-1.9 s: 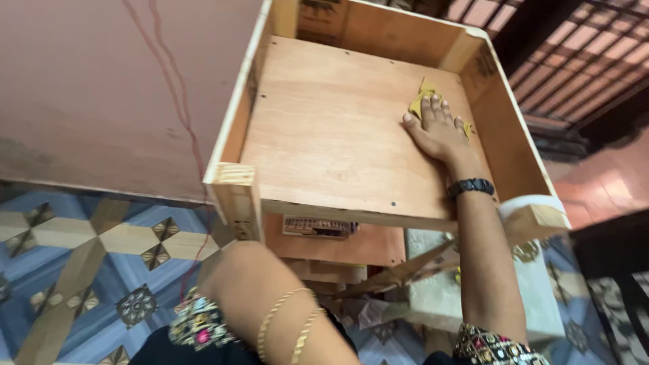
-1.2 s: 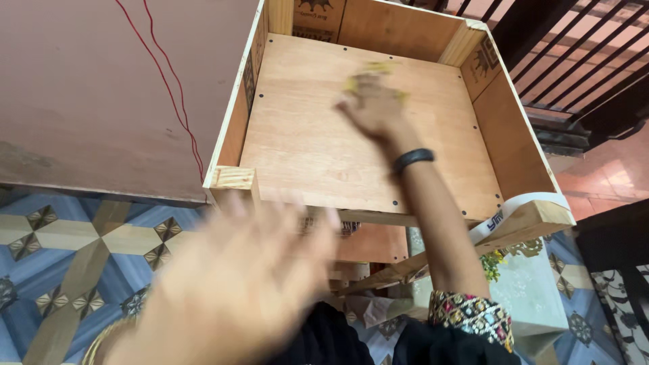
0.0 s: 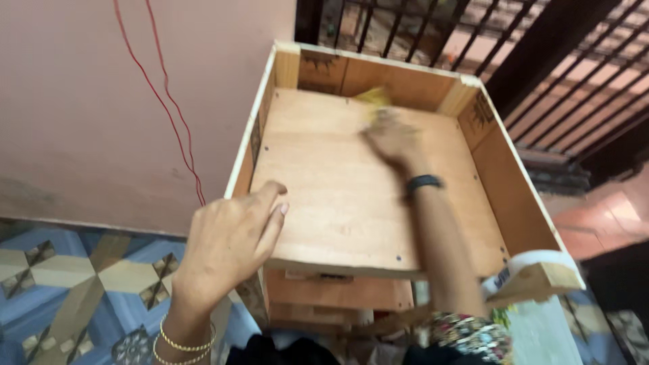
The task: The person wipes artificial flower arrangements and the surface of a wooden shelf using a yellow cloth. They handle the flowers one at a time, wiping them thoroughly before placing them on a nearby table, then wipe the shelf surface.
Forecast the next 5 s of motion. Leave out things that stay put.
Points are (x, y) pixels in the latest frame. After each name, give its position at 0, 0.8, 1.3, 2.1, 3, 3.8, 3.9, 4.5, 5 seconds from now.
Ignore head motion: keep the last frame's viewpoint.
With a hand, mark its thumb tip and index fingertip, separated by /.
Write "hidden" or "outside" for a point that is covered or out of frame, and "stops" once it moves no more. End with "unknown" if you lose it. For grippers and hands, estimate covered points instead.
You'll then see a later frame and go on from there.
yellow cloth: (379, 106) (315, 163) (325, 193) (295, 229) (298, 235) (369, 211) (437, 203) (370, 162) (293, 112)
left hand: (282, 206)/(278, 197) (266, 214)/(274, 196) (270, 212)/(274, 192) (266, 208)/(277, 187) (265, 210)/(274, 189) (271, 209)/(273, 193) (272, 208)/(274, 192) (277, 210)/(283, 186) (277, 221)/(284, 190)
right hand: (365, 133)/(380, 118) (308, 197)/(316, 160) (298, 238)/(311, 200) (281, 281)/(292, 232) (267, 306)/(302, 242) (351, 254)/(369, 217) (410, 223)/(419, 220) (357, 183)/(360, 153) (283, 138)/(286, 114)

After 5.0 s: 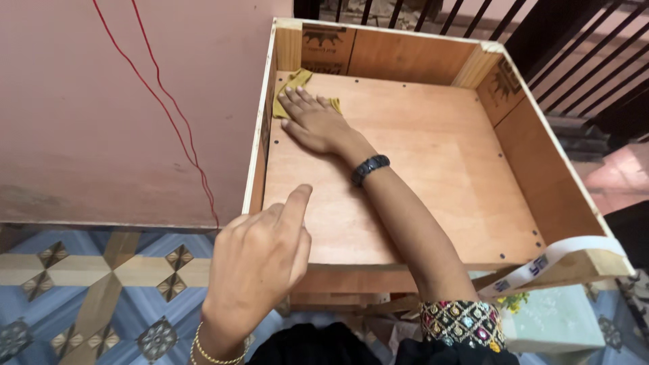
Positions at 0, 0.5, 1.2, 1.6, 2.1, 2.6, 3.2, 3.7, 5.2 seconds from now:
yellow cloth: (298, 93) (462, 110) (495, 156) (327, 194) (491, 225) (333, 226) (353, 230) (474, 241) (570, 323)
potted yellow artificial flowers: (512, 301) (512, 301) (512, 301) (512, 301) (512, 301) (512, 301) (512, 301) (512, 301) (557, 302)
left hand: (297, 222)/(303, 188) (295, 223)/(301, 192) (301, 220)/(303, 197) (301, 217)/(299, 199) (293, 207)/(297, 195) (291, 208)/(298, 197) (289, 202)/(296, 189) (274, 212)/(285, 198) (513, 344)/(500, 301)
right hand: (290, 124)/(290, 96) (430, 116)/(452, 101) (464, 161)/(491, 143) (307, 249)/(309, 225) (458, 241)/(483, 214) (344, 264)/(331, 233) (338, 263)/(330, 244) (495, 273)/(484, 261) (557, 307)/(551, 298)

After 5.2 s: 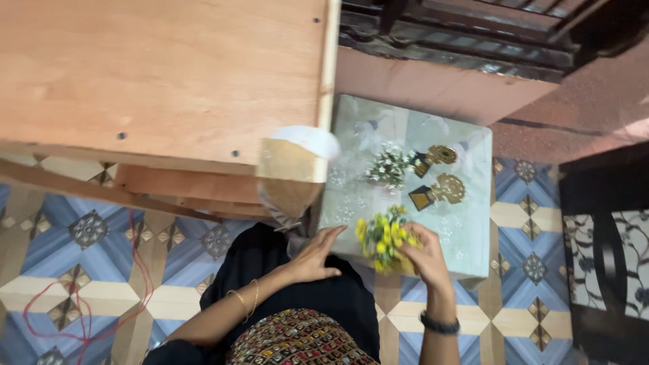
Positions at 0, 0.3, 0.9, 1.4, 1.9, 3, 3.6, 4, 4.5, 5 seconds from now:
yellow cloth: (405, 264) (335, 288) (64, 172) (71, 192) (61, 224) (91, 201) (109, 183) (80, 164) (23, 210) (92, 211)
potted yellow artificial flowers: (385, 239) (308, 269) (147, 187) (75, 170) (68, 175) (149, 150) (110, 170) (113, 186) (108, 165) (102, 178)
left hand: (340, 272)/(345, 229) (314, 291)/(328, 258) (147, 214)/(162, 203) (79, 185)/(97, 176) (76, 194)/(98, 178) (153, 175)/(164, 162) (115, 191)/(125, 171) (110, 207)/(112, 185) (100, 202)/(95, 180) (93, 200)/(93, 186)
right hand: (400, 246)/(398, 236) (336, 261)/(327, 246) (48, 181)/(79, 146) (78, 219)/(71, 177) (82, 220)/(50, 196) (107, 203)/(92, 178) (111, 193)/(122, 178) (97, 171)/(75, 158) (47, 226)/(7, 206) (94, 230)/(101, 210)

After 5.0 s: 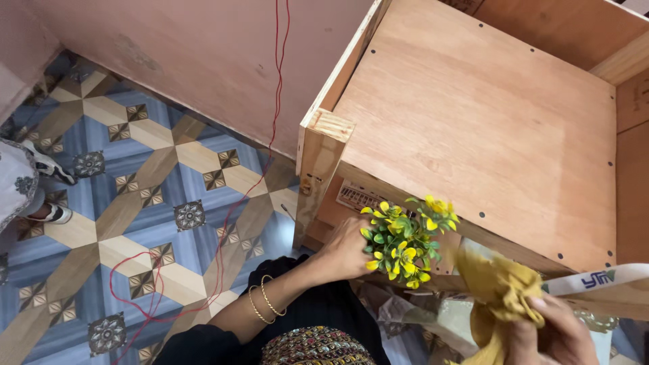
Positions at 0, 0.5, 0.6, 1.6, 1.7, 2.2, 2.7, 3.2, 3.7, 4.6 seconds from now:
yellow cloth: (499, 294) (403, 270) (392, 266) (438, 303) (427, 287) (442, 232) (438, 250) (443, 261) (425, 279) (546, 295)
potted yellow artificial flowers: (406, 240) (396, 232) (403, 232) (431, 253) (427, 255) (402, 275) (425, 256) (416, 257) (406, 245) (402, 264)
left hand: (387, 254)/(384, 241) (375, 261)/(372, 246) (378, 259)/(374, 246) (407, 271)/(409, 248) (409, 268)/(409, 251) (404, 263)/(402, 241) (398, 257)/(403, 240) (401, 274)/(407, 248) (403, 269)/(408, 249) (387, 292)/(397, 245)
right hand: (513, 314)/(523, 299) (407, 286)/(408, 262) (394, 284)/(392, 260) (454, 307)/(467, 291) (426, 300)/(435, 287) (437, 276)/(447, 253) (457, 297)/(439, 278) (436, 286)/(444, 260) (436, 288)/(437, 264) (554, 319)/(560, 278)

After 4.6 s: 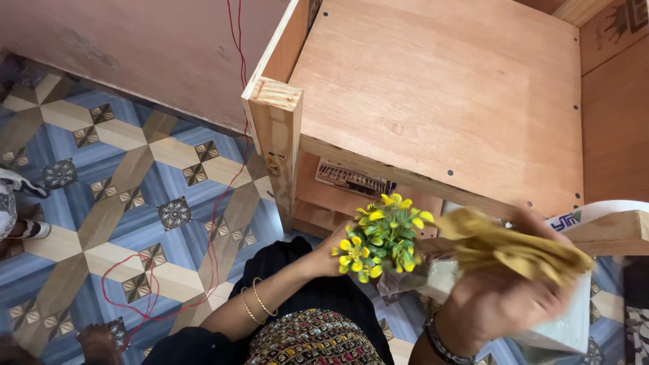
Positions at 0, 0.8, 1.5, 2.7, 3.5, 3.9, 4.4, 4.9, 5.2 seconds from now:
yellow cloth: (512, 249) (367, 231) (451, 252) (512, 273) (446, 268) (404, 263) (363, 253) (397, 249) (455, 269)
potted yellow artificial flowers: (382, 237) (384, 228) (375, 239) (457, 267) (422, 226) (420, 220) (412, 226) (401, 238) (375, 209)
left hand: (371, 266)/(376, 219) (369, 243)/(373, 222) (357, 248)/(357, 230) (445, 265)/(438, 249) (420, 228)/(403, 205) (406, 219)/(391, 202) (388, 219)/(389, 204) (394, 251)/(392, 224) (365, 242)/(374, 209)
right hand: (521, 271)/(525, 231) (391, 267)/(383, 249) (450, 262)/(458, 247) (498, 283)/(519, 267) (450, 280)/(457, 260) (423, 262)/(420, 248) (384, 265)/(377, 250) (415, 278)/(414, 256) (455, 284)/(463, 266)

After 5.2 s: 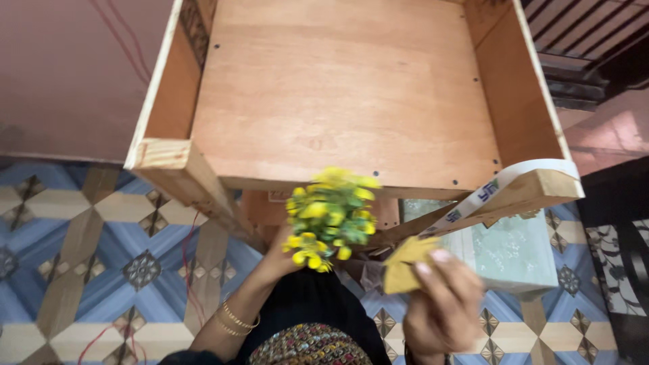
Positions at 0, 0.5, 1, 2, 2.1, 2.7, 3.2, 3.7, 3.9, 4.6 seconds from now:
yellow cloth: (409, 264) (371, 254) (376, 253) (363, 276) (371, 270) (410, 251) (392, 246) (405, 245) (362, 249) (403, 249)
potted yellow artificial flowers: (331, 219) (330, 221) (328, 224) (330, 223) (330, 223) (325, 221) (324, 215) (325, 205) (331, 208) (349, 241)
left hand: (328, 254)/(330, 219) (328, 251)/(321, 215) (332, 258)/(329, 220) (337, 264)/(343, 234) (336, 265)/(343, 235) (331, 263)/(339, 236) (328, 250)/(333, 228) (326, 237)/(333, 221) (333, 246)/(342, 228) (346, 283)/(358, 247)
right hand: (414, 277)/(412, 260) (390, 270)/(381, 251) (392, 266)/(388, 246) (376, 278)/(372, 260) (386, 270)/(379, 253) (417, 264)/(417, 244) (399, 259)/(394, 238) (408, 259)/(405, 237) (374, 265)/(368, 246) (409, 252)/(408, 236)

